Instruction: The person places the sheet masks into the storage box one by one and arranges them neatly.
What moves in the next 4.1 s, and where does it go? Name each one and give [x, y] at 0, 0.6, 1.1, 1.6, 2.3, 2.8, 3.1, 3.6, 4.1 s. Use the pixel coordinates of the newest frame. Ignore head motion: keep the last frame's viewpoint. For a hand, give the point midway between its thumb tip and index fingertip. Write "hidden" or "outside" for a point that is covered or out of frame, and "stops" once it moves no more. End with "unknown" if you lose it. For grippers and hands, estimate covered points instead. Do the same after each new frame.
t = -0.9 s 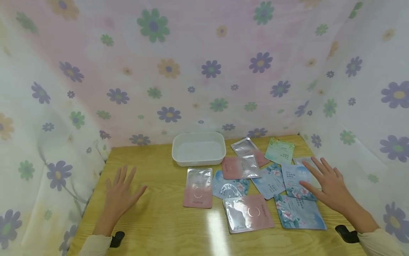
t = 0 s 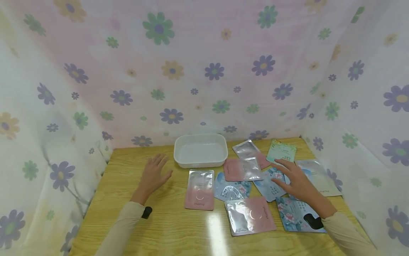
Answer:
pink and silver sheet mask packet: [243, 170] [243, 170] [243, 170] [243, 170] [242, 169] [246, 167] [251, 164] [251, 155] [242, 149]
left hand: [174, 165] [188, 165] [190, 166] [190, 165] [193, 165] stops
right hand: [276, 173] [263, 172] [261, 169] [262, 172] [262, 170] [269, 166] [274, 165] [274, 158] [265, 149]

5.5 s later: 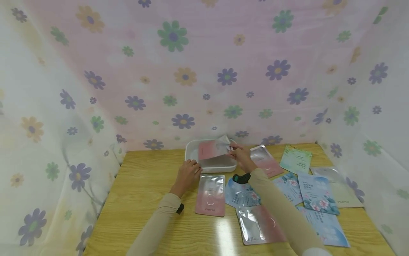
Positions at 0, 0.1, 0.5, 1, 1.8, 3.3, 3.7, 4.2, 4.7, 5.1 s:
pink and silver sheet mask packet: [215, 148] [214, 149] [211, 155] stops
right hand: [234, 149] [233, 150] [229, 156] [230, 155] [264, 155] [324, 180] [332, 189] [340, 201] [340, 206] [341, 205]

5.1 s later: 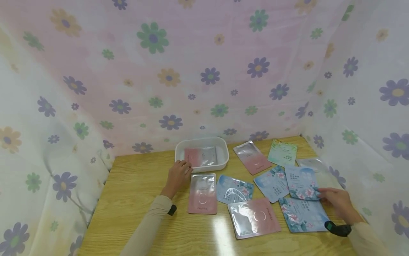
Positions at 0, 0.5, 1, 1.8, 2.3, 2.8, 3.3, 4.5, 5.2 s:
blue floral sheet mask packet: [302, 183] [303, 183] [304, 181] [297, 171] [282, 164] [266, 159] [254, 158] [224, 152] [204, 154]
right hand: [325, 194] [324, 193] [329, 188] [319, 177] [304, 170] [289, 162] [274, 156] [243, 147] [221, 147]

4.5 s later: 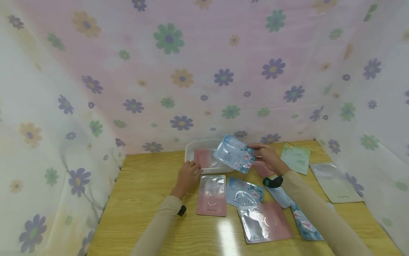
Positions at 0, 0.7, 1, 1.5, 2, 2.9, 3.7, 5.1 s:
blue floral sheet mask packet: [235, 154] [214, 155] [212, 157] stops
right hand: [254, 149] [231, 149] [226, 148] [223, 151] [222, 149] [250, 152] [295, 163] [348, 183]

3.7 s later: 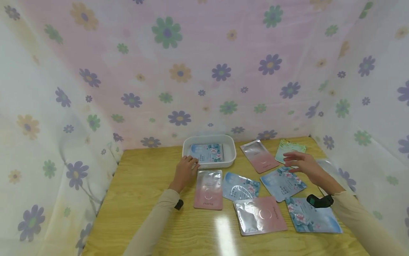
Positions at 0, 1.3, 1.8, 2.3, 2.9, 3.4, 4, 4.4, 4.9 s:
cream and silver sheet mask packet: [330, 176] [330, 176] [330, 176] [329, 178] [324, 176] [324, 176] [321, 172] [321, 165] [307, 156]
right hand: [290, 158] [341, 178] unknown

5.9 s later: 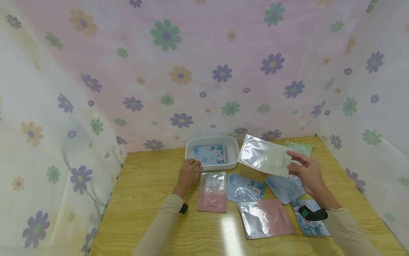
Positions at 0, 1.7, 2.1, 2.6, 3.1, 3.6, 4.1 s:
cream and silver sheet mask packet: [265, 156] [225, 147] [216, 149] [210, 153] stops
right hand: [292, 158] [247, 144] [236, 143] [227, 147] [227, 150] [230, 147] [245, 148]

